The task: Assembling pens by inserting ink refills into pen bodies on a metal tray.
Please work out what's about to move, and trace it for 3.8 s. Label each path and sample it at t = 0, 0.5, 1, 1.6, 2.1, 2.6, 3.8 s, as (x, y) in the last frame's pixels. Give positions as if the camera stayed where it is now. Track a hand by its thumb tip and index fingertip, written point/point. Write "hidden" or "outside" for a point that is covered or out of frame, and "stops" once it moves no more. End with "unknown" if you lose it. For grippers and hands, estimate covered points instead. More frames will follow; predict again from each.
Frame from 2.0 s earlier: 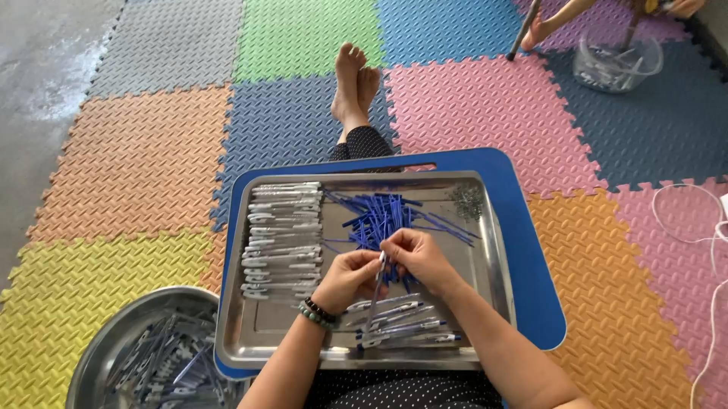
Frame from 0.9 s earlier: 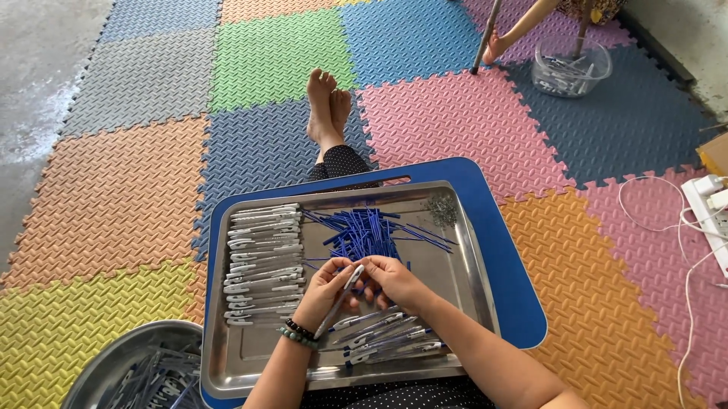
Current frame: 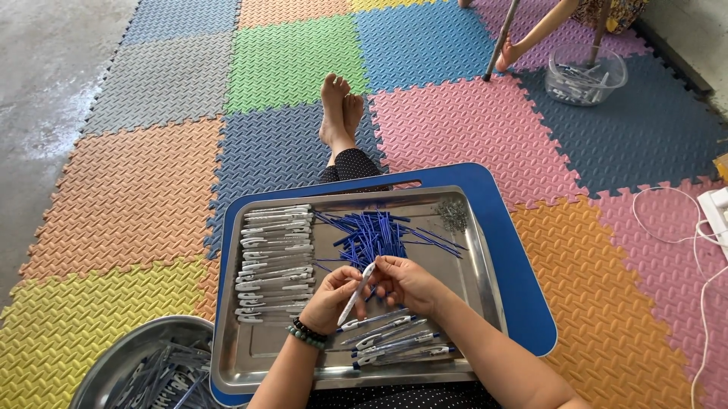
white and clear pen body: (356, 293) (357, 302) (349, 298) (345, 266) (338, 260) (323, 257) hidden
thin blue rod: hidden (379, 259) (387, 256) (377, 287) (380, 285) hidden (451, 208)
left hand: (354, 281)/(357, 276) (354, 290)/(357, 283) (348, 285)/(352, 279) (331, 264)/(351, 262) (330, 262)/(340, 257) (323, 258)/(328, 256) (358, 322)/(353, 314)
right hand: (380, 256)/(374, 269) (386, 251)/(378, 253) (392, 250)/(388, 253) (376, 268)/(370, 267) (379, 263)/(372, 264) (438, 224)/(439, 218) (453, 209)/(439, 221)

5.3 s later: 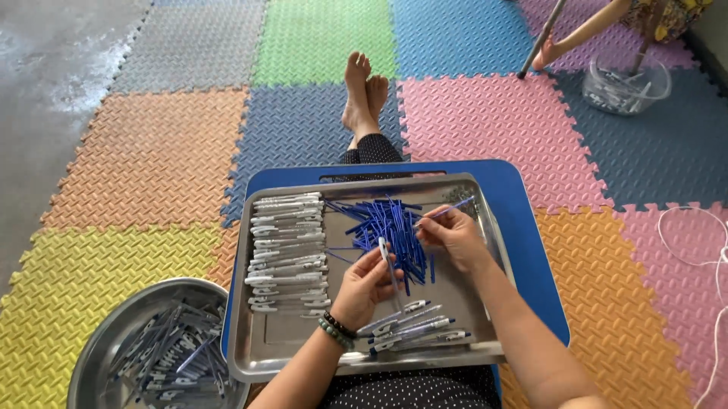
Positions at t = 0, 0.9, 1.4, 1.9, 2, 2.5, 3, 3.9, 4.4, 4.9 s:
white and clear pen body: (390, 270) (385, 265) (384, 261) (384, 265) (390, 273) (395, 294) (391, 296) (396, 294) (372, 273) (351, 264)
thin blue rod: (446, 210) (416, 248) (407, 263) hidden hidden hidden hidden (435, 223) (398, 274) (446, 227)
blue pen refill: hidden hidden hidden hidden (397, 238) (427, 238) (426, 240) hidden hidden hidden
left hand: (384, 262)/(386, 245) (383, 263)/(380, 241) (382, 264)/(376, 242) (380, 265)/(380, 244) (387, 273)/(388, 250) (397, 293)/(403, 270) (391, 293)/(401, 258) (393, 287)/(400, 255) (371, 266)/(378, 265) (355, 260)/(370, 258)
right hand: (424, 221)/(427, 220) (386, 257)/(391, 252) (385, 259)/(384, 256) (398, 249)/(407, 219) (405, 237)/(396, 237) (454, 210)/(444, 212) (461, 210)/(452, 212) (433, 226)/(422, 229) (393, 257)/(382, 262) (428, 225)/(423, 216)

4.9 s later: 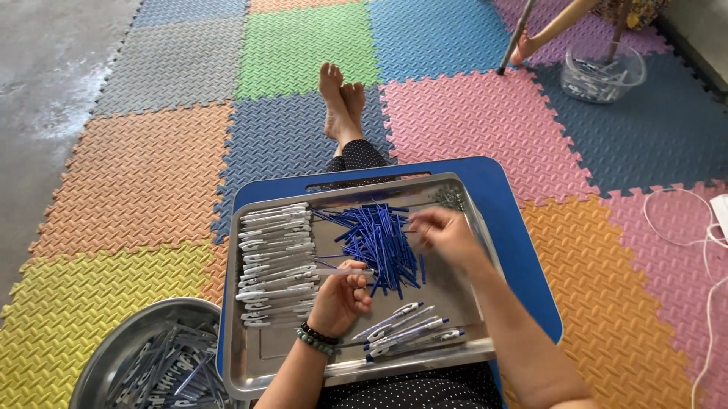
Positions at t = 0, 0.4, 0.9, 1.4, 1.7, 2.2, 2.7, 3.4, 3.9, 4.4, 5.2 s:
white and clear pen body: (341, 272) (336, 253) (281, 250) (276, 255) stops
white and clear pen body: (389, 320) (389, 320) (389, 320) (389, 320) (393, 317) (367, 256) (368, 262) (371, 266) (373, 265) (366, 265) (389, 298)
thin blue rod: (434, 229) (468, 192) (474, 185) (477, 183) (472, 185) (429, 207) (401, 242) (401, 252) (397, 264) (400, 243) hidden
left hand: (346, 267)/(360, 265) (328, 246)/(327, 244) (267, 245)/(258, 246) (393, 319)/(392, 307) (394, 320)/(396, 313) (367, 256)/(368, 242) (367, 268)/(363, 247) (371, 271)/(364, 250) (371, 270)/(364, 250) (366, 267)/(362, 247) (389, 303)/(394, 280)
right hand: (416, 228)/(411, 219) (460, 190)/(459, 191) (472, 190)/(467, 189) (475, 189)/(469, 188) (468, 192)/(465, 190) (427, 212)/(417, 224) (379, 254)/(381, 249) (372, 259)/(379, 256) (374, 258)/(377, 259) (391, 264)/(395, 222) (432, 211)/(421, 215)

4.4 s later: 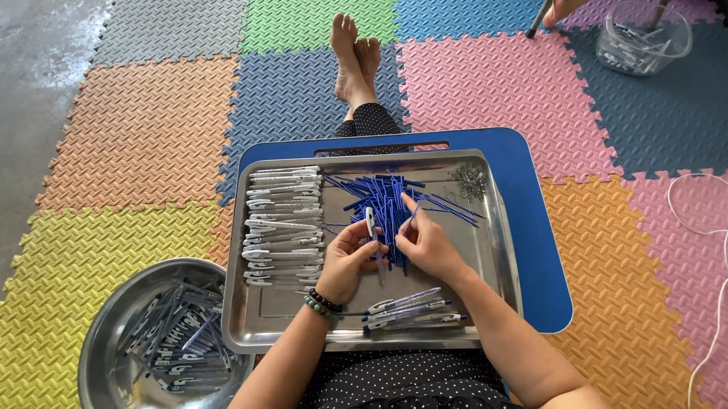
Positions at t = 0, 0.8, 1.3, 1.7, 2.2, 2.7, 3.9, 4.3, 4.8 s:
white and clear pen body: (374, 240) (396, 275) (376, 273) (363, 258) (355, 261) (356, 261) hidden hidden hidden
thin blue rod: (411, 219) hidden hidden hidden (402, 221) (412, 209) (514, 171) (518, 171) (520, 172)
left hand: (375, 242)/(370, 220) (396, 279)/(402, 257) (377, 254)/(383, 232) (365, 243)/(375, 238) (360, 242)/(371, 237) (360, 243)/(370, 238) (307, 193)/(315, 185) (330, 212)/(339, 200) (403, 306)/(400, 299)
right hand: (400, 240)/(407, 197) (447, 187)/(434, 191) (407, 210)/(398, 215) (395, 225)/(391, 235) (405, 216)/(394, 217) (403, 224)/(396, 219) (487, 178)/(492, 173) (488, 177)/(493, 172) (494, 176)/(497, 171)

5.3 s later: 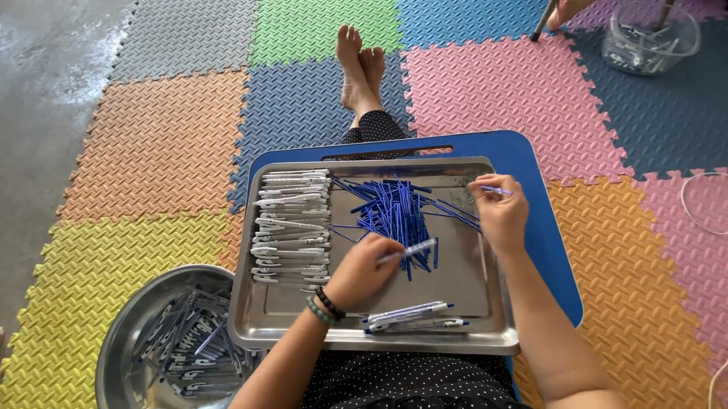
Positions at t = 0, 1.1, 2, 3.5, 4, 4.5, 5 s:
white and clear pen body: (407, 251) (390, 251) (381, 247) (390, 262) stops
thin blue rod: (493, 190) (453, 198) (412, 234) hidden hidden hidden hidden
left hand: (397, 262)/(402, 250) (383, 242)/(377, 216) (382, 246)/(371, 218) (393, 264)/(389, 234) (394, 266)/(395, 240) stops
right hand: (465, 185)/(478, 188) (422, 199)/(429, 197) (380, 241)/(388, 236) (403, 215)/(398, 222) (403, 214)/(398, 226) (403, 216)/(394, 224) (399, 220)/(399, 230)

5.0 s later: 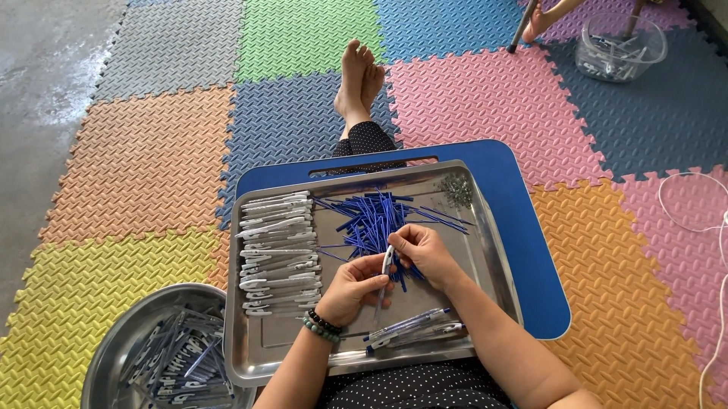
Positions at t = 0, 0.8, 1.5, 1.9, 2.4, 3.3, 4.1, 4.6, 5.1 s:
white and clear pen body: (383, 281) (385, 277) (385, 285) (382, 285) (381, 281) (347, 264) (369, 266) (282, 226) hidden
thin blue rod: hidden hidden hidden hidden hidden (386, 265) (450, 206) (488, 170) (485, 171)
blue pen refill: (391, 244) (393, 245) (418, 228) (438, 213) hidden hidden hidden hidden hidden
left hand: (386, 279)/(388, 255) (388, 281)/(389, 258) (391, 287)/(394, 258) (387, 286)/(388, 249) (383, 277)/(382, 243) (350, 250)/(359, 258) (373, 255)/(372, 236) (288, 231)/(295, 228) (314, 229)/(300, 205)
right hand: (390, 234)/(391, 243) (389, 235)/(400, 248) (441, 200)/(430, 198) (456, 197)/(449, 198) (389, 241)/(386, 240) (385, 258)/(385, 250) (480, 178)/(484, 175) stops

